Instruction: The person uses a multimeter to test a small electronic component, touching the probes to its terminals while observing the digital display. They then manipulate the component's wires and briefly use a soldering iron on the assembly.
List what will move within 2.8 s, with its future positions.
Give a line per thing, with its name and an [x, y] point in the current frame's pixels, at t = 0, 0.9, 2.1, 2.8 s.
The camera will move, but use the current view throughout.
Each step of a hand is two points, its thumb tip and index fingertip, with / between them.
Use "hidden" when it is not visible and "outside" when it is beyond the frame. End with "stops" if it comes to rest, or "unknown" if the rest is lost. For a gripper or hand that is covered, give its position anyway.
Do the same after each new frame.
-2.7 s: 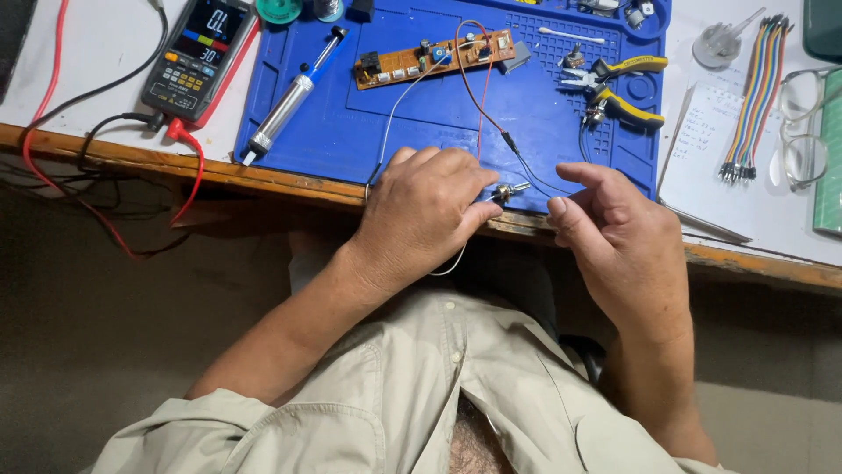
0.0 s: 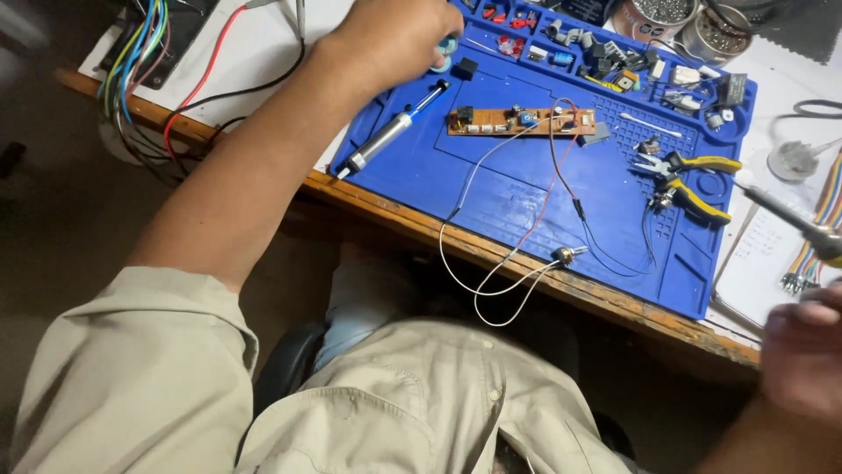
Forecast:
yellow and blue soldering iron: [826, 242] [698, 260] [697, 306] [684, 303]
teal spool of solder wire: [443, 54] [585, 324] hidden hidden
left hand: [435, 58]/[449, 33] [588, 336]/[614, 293] [507, 218]/[508, 226] [516, 227]/[515, 232]
right hand: outside [638, 308]/[682, 324] [772, 380]/[721, 305] [748, 317]/[704, 303]

